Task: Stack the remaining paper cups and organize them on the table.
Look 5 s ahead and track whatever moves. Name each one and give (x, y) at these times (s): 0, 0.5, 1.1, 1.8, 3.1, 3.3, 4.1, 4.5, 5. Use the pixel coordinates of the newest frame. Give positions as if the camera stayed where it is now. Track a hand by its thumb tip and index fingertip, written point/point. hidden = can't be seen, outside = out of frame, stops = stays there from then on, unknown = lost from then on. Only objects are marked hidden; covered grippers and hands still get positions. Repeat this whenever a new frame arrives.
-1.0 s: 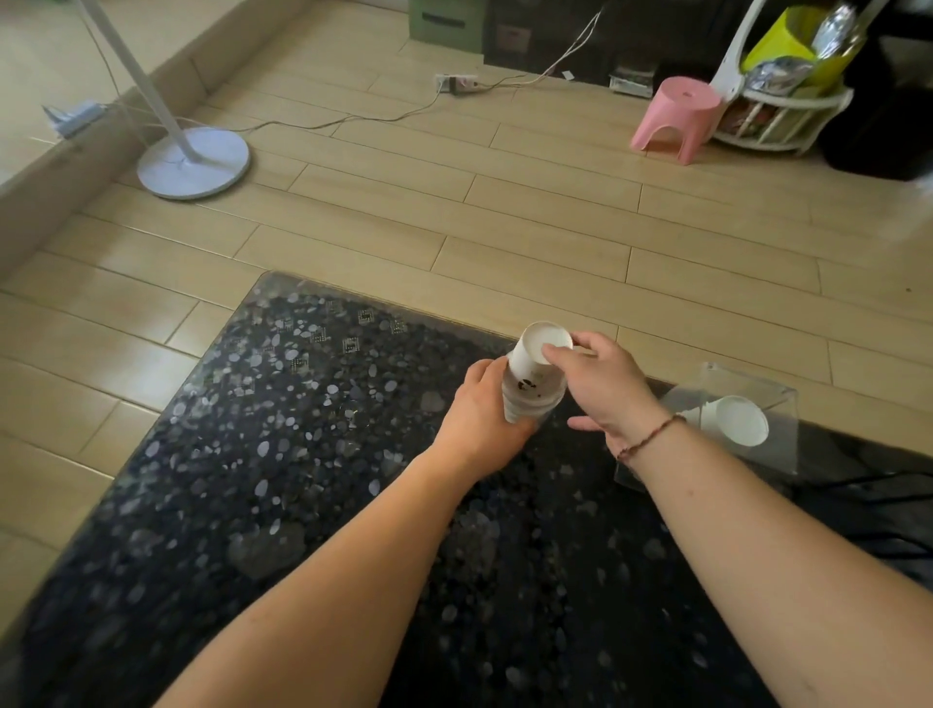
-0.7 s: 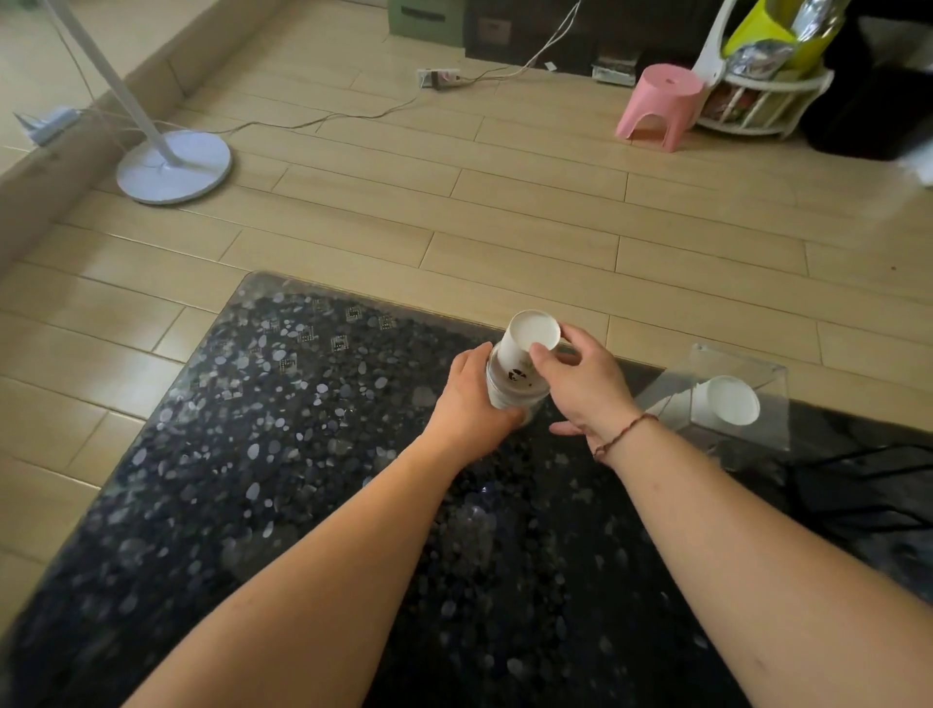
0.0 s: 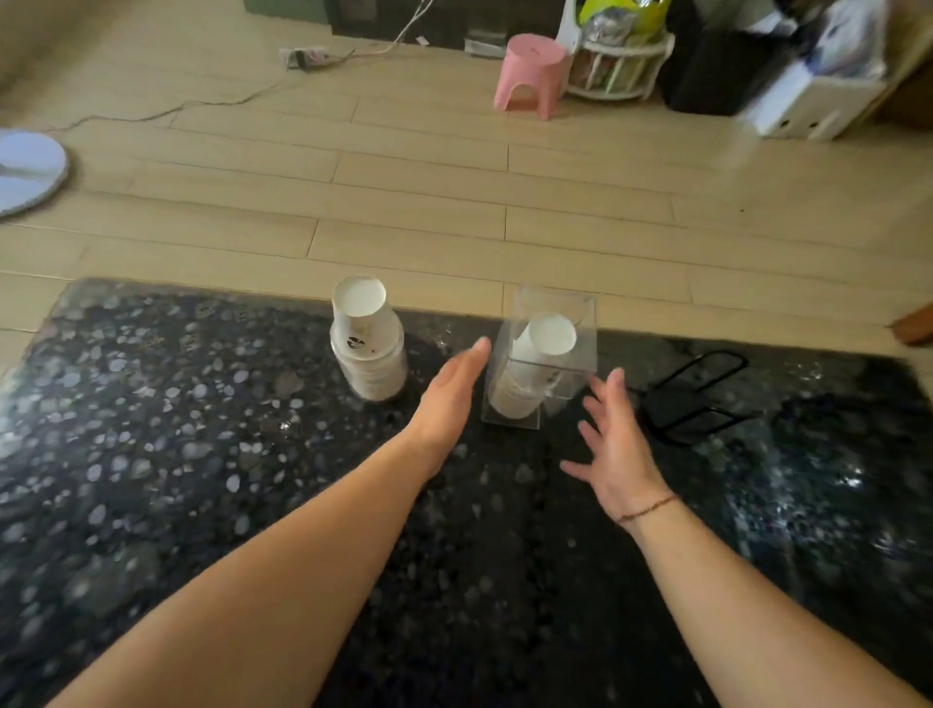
stack of white paper cups with panda print: (367, 340) (367, 340) (367, 340) (367, 340) (367, 340) (367, 340) (367, 340) (394, 339) (580, 302)
transparent storage box with paper cups: (538, 359) (603, 370) outside outside (913, 387) stops
left hand: (485, 341)/(481, 347) (601, 383)/(556, 367) outside outside outside (779, 344)/(782, 337) (314, 315)/(322, 339) (359, 388)/(369, 328) (521, 357)/(529, 282)
right hand: (615, 371)/(585, 377) (651, 381)/(640, 371) outside outside outside outside (417, 305)/(424, 335) (405, 387)/(398, 326) (550, 359)/(597, 288)

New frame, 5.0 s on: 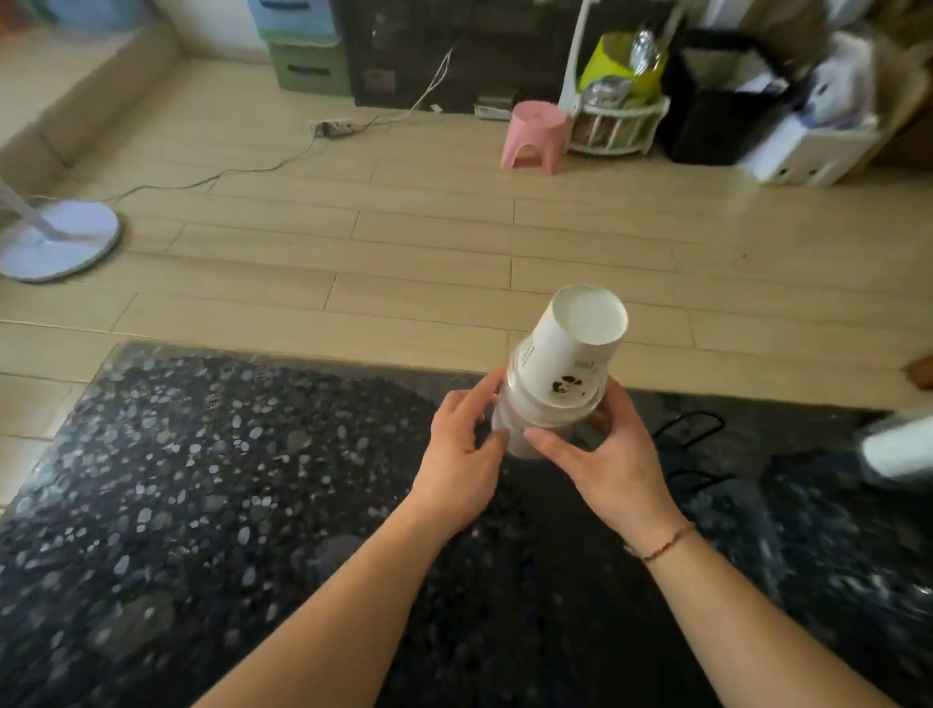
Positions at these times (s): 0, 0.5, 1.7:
stack of white paper cups with panda print: (560, 374) outside (875, 414)
transparent storage box with paper cups: (900, 445) (900, 445) (905, 421)
left hand: (502, 428)/(508, 362) outside (926, 476)/(879, 414)
right hand: (523, 435)/(565, 370) outside outside

